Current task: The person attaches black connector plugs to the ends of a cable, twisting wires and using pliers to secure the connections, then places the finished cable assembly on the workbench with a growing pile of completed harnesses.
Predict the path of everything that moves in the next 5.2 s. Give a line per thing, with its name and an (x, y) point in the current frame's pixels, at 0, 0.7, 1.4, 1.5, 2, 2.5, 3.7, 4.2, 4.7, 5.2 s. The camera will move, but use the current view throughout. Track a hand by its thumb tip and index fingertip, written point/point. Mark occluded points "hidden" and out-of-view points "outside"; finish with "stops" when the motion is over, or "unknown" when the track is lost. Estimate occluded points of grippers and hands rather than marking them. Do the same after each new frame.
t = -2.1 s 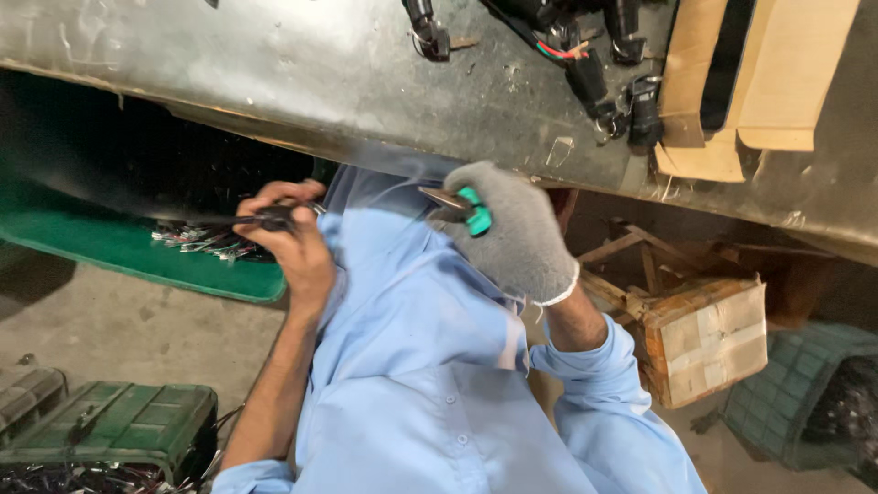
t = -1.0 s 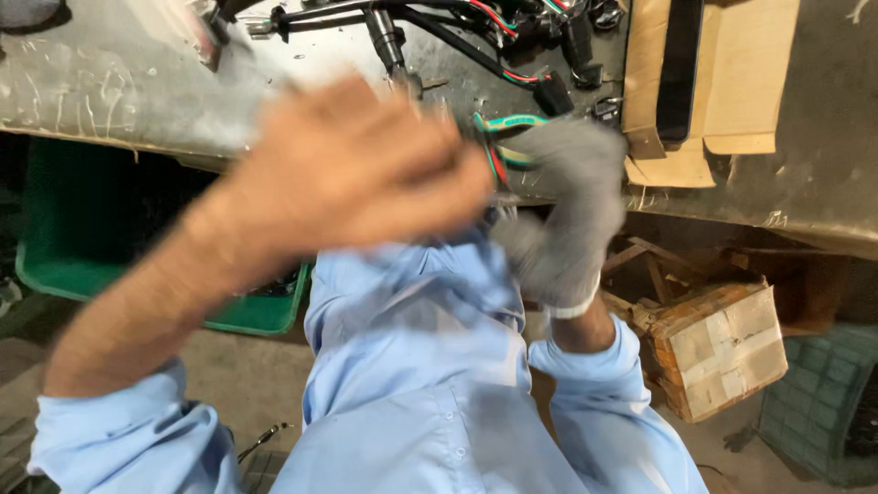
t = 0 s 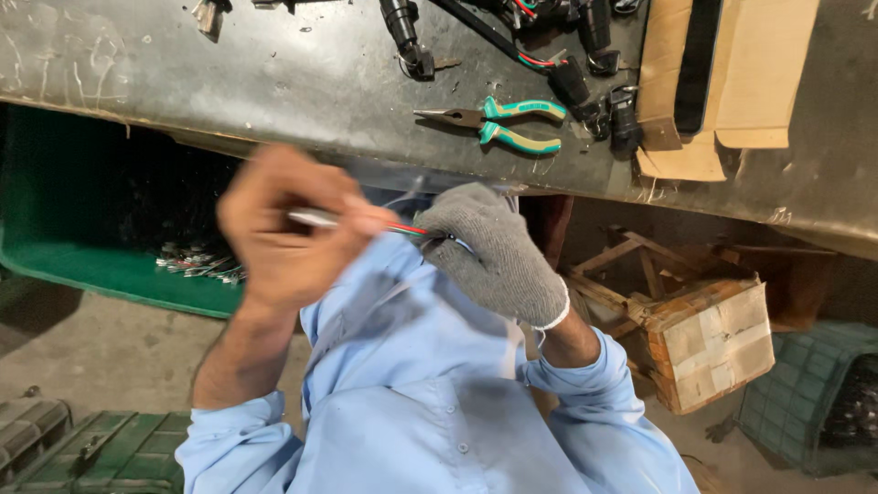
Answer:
long-nose pliers with green and yellow handles: (494, 123) (494, 123) (494, 123) (494, 123) (494, 123) (494, 123) (451, 241) (448, 238) (454, 238) (445, 248)
black ignition switch with cable: (436, 235) (508, 214) (522, 252) (517, 263) (503, 208) (501, 198) (488, 192) (486, 208) (486, 196) (468, 174)
left hand: (374, 215)/(331, 207) (425, 240)/(421, 216) (422, 251)/(430, 230) (422, 251)/(433, 231) (433, 245)/(439, 221) (425, 238)/(428, 219) (427, 263)/(410, 228) (421, 262)/(414, 238) (420, 253)/(409, 226) (422, 241)/(396, 209)
right hand: (432, 253)/(425, 227) (446, 236)/(447, 216) (429, 256)/(439, 232) (433, 258)/(445, 235) (436, 242)/(454, 215) (442, 236)/(445, 219) (432, 247)/(433, 224) (434, 240)/(437, 220) (436, 243)/(439, 222) (431, 264)/(444, 241)

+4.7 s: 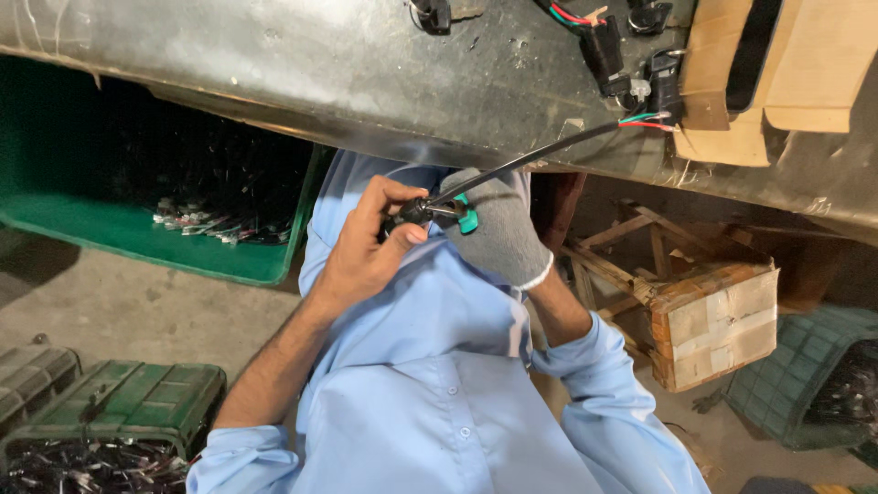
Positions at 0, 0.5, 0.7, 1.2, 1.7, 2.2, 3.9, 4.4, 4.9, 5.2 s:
long-nose pliers with green and yellow handles: (462, 213) (452, 222) (452, 223) (453, 219) (448, 214) (449, 210) (515, 91) stops
black ignition switch with cable: (501, 169) (482, 143) (483, 141) (484, 144) (484, 146) (480, 136) hidden hidden hidden hidden
black ignition switch with cable: hidden hidden hidden hidden hidden hidden hidden outside (539, 147) (563, 141)
left hand: (426, 228)/(416, 197) (429, 215)/(401, 178) (429, 214)/(402, 177) (419, 199)/(409, 167) (418, 198)/(402, 163) (427, 204)/(402, 161) unknown
right hand: (444, 217)/(447, 195) (436, 239)/(451, 214) (437, 240)/(451, 215) (429, 226)/(451, 213) (426, 226)/(447, 203) (428, 220)/(442, 204) (756, 16)/outside (761, 8)/outside (555, 173)/(510, 199) (626, 125)/(566, 154)

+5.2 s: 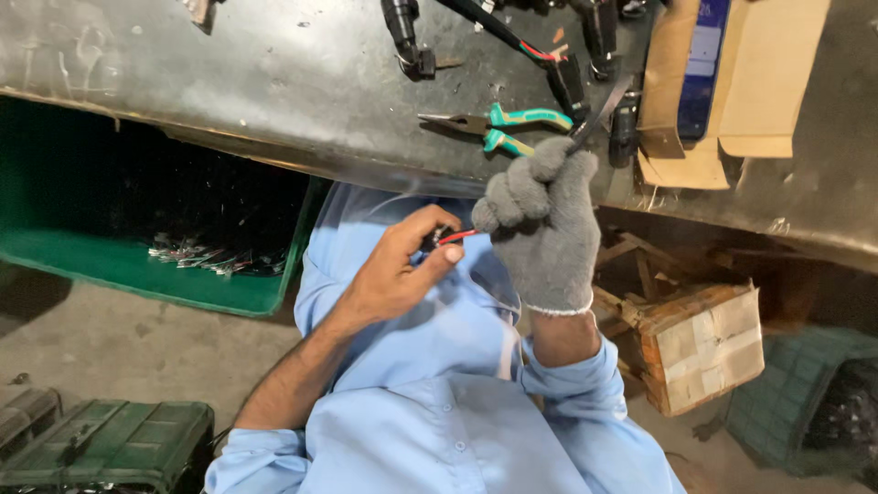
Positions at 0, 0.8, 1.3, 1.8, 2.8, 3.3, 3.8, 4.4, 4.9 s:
black ignition switch with cable: (542, 172) (449, 243) (450, 235) (459, 205) (518, 218) (504, 201) (492, 199) (489, 188) (447, 152)
left hand: (464, 254)/(457, 233) (387, 231)/(379, 190) (370, 189)/(347, 180) (355, 242)/(357, 153) (431, 254)/(432, 226) (422, 250)/(430, 228) (431, 254)/(430, 226) (432, 249)/(427, 219) (392, 213)/(389, 191)
right hand: (595, 157)/(544, 183) (468, 254)/(453, 237) (451, 247)/(447, 226) (447, 241)/(447, 216) (451, 252)/(449, 222) (426, 260)/(442, 232) (426, 259)/(449, 223) (433, 241)/(444, 228) (453, 200)/(483, 152)

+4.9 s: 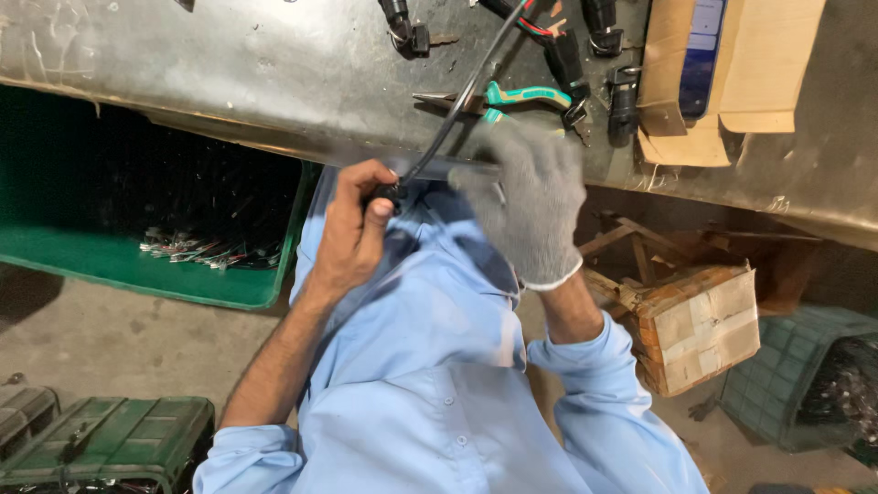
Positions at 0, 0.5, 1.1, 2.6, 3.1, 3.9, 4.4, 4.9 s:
long-nose pliers with green and yellow handles: (491, 106) (490, 208) (484, 203) (450, 230) (442, 231) (438, 227) (434, 223) (430, 221)
black ignition switch with cable: (442, 134) (451, 139) (476, 162) (473, 169) (449, 151) (452, 150) (458, 142) (455, 142)
left hand: (387, 199)/(383, 176) (413, 220)/(384, 167) (422, 244)/(404, 208) (400, 241)/(413, 218) (413, 227)/(391, 195) (412, 217)/(394, 181) (409, 210)/(389, 174) (413, 215)/(390, 175)
right hand: (449, 184)/(479, 133) (456, 191)/(475, 171) (447, 195)/(440, 197) (441, 233)/(434, 213) (427, 247)/(441, 221) (417, 236)/(434, 219) (412, 234)/(428, 212) (408, 229)/(425, 212)

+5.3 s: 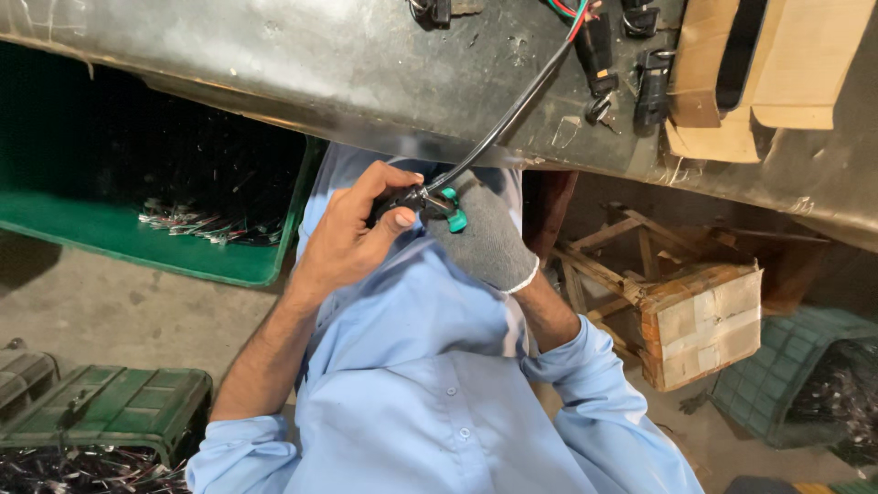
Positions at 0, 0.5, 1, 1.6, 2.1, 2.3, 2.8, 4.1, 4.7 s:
long-nose pliers with green and yellow handles: (450, 210) (450, 210) (438, 208) (495, 97) (506, 96) stops
black ignition switch with cable: (486, 141) (474, 129) (464, 124) hidden hidden hidden hidden hidden hidden
black ignition switch with cable: (572, 12) (572, 12) (572, 12) (572, 12) outside (606, 74) (562, 89) (543, 212) (456, 201)
left hand: (419, 213)/(411, 181) (425, 207)/(403, 162) (412, 200)/(388, 172) (273, 113)/(231, 88) outside (486, 12)/(533, 1) (480, 205)/(464, 132) (446, 185)/(440, 204) (413, 197)/(396, 160)
right hand: (429, 218)/(439, 191) (429, 224)/(444, 195) (413, 220)/(423, 186) (452, 121)/(495, 64) (697, 113)/(686, 78) (678, 103)/(680, 54) (550, 105)/(522, 91) (484, 243)/(471, 237) (479, 214)/(469, 199)

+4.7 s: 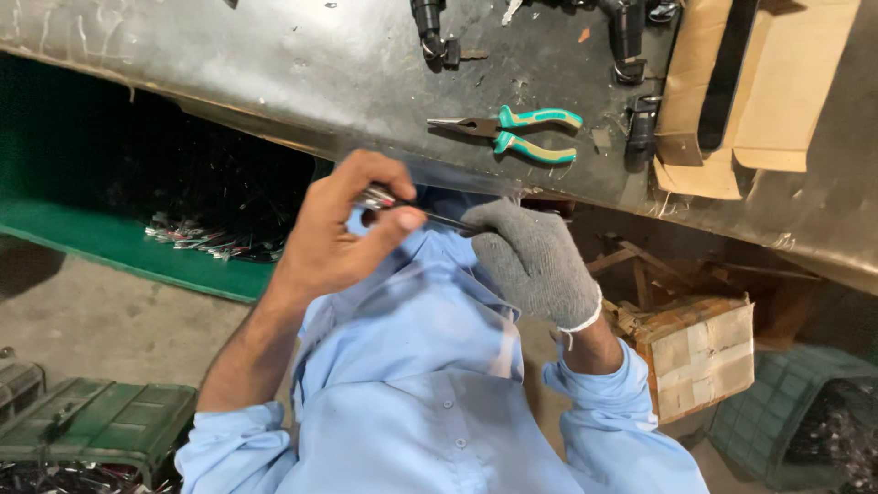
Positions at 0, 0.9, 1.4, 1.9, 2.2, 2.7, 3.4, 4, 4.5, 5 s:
long-nose pliers with green and yellow handles: (508, 132) (508, 132) (508, 132) (508, 132) (508, 132) (508, 132) (508, 132) (508, 132) (508, 132) (500, 158)
black ignition switch with cable: (460, 225) (433, 224) (515, 202) (523, 212) (527, 215) (526, 196) (514, 184) (510, 183) (500, 172) (469, 126)
left hand: (419, 220)/(405, 186) (303, 189)/(275, 165) (445, 257)/(438, 223) (432, 238)/(435, 209) (432, 237)/(440, 214) (436, 235)/(445, 212) (446, 234)/(449, 212) (440, 241)/(438, 211) (429, 224)/(431, 198) (409, 183)/(412, 163)
right hand: (479, 238)/(470, 224) (460, 238)/(450, 219) (474, 220)/(465, 209) (466, 222)/(461, 209) (460, 230)/(469, 213) (452, 236)/(456, 219) (452, 236)/(467, 214) (448, 232)/(453, 229) (450, 218)/(454, 211) (473, 178)/(517, 126)

